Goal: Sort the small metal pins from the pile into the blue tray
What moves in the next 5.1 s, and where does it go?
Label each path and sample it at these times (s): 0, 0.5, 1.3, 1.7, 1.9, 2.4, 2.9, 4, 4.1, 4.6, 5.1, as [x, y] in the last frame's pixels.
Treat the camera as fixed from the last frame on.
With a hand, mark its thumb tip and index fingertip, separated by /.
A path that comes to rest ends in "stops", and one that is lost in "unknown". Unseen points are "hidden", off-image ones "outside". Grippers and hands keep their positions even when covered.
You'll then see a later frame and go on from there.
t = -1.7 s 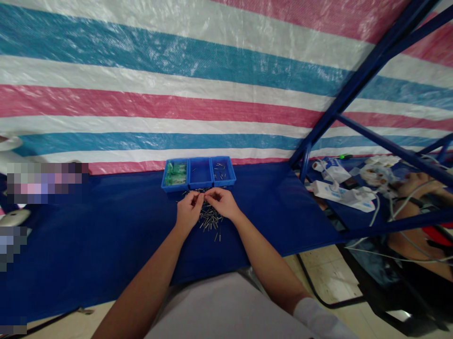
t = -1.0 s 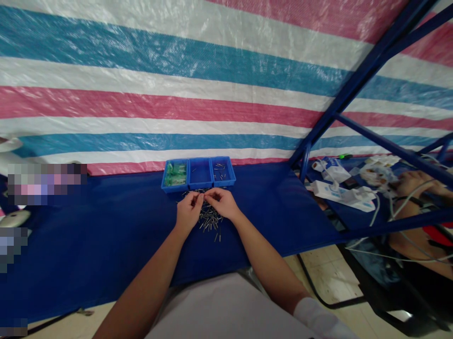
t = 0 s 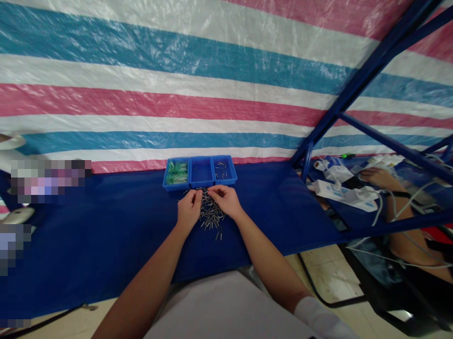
small metal pin: [205, 190] [205, 190] [205, 190] [205, 191] [205, 191] [205, 192] [206, 192] [210, 191] [210, 190] [223, 178] hidden
right hand: [208, 192]/[207, 191] [209, 191]/[208, 189] [208, 193]/[207, 191] [208, 193]/[207, 191] [207, 194]/[206, 192] [207, 195]/[206, 194] [207, 192]/[209, 192] [210, 188]/[211, 200] [210, 189]/[211, 200] [224, 179]/[221, 191] [219, 187]/[216, 186]

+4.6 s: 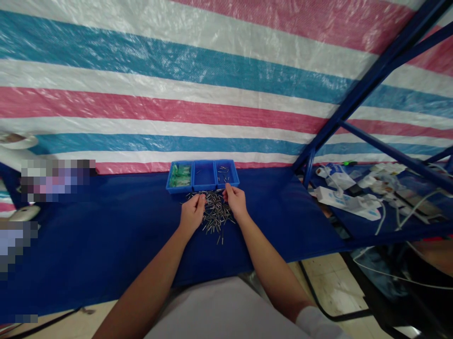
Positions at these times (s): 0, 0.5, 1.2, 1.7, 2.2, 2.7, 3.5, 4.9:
small metal pin: hidden hidden [220, 193] [220, 192] [211, 194] stops
left hand: [204, 196]/[206, 204] [204, 196]/[206, 204] [205, 196]/[206, 204] [205, 196]/[206, 205] [209, 199]/[210, 197] [212, 201]/[212, 197] [209, 198]/[209, 197] [204, 196]/[205, 197]
right hand: [227, 182]/[223, 194] [222, 191]/[219, 190] [223, 196]/[219, 194] [223, 194]/[218, 191] [212, 196]/[214, 188] [211, 198]/[214, 188] [213, 194]/[213, 191] [213, 193]/[213, 193]

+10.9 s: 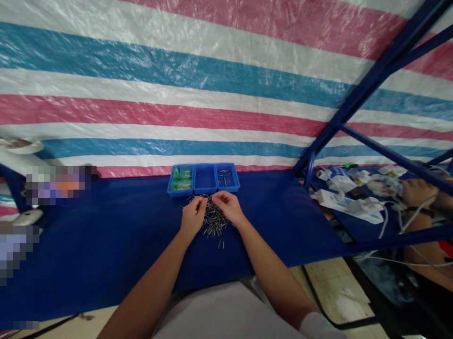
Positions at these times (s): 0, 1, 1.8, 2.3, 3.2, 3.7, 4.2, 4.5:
left hand: [206, 200]/[207, 205] [205, 199]/[207, 202] [209, 203]/[211, 196] [208, 201]/[210, 199] [209, 201]/[210, 201] [208, 201]/[209, 204] [208, 202]/[209, 203] [206, 200]/[207, 206]
right hand: [213, 198]/[213, 198] [212, 200]/[211, 197] [212, 201]/[210, 199] [211, 201]/[211, 197] [212, 197]/[213, 206] [211, 200]/[211, 203] [213, 196]/[213, 209] [213, 198]/[213, 205]

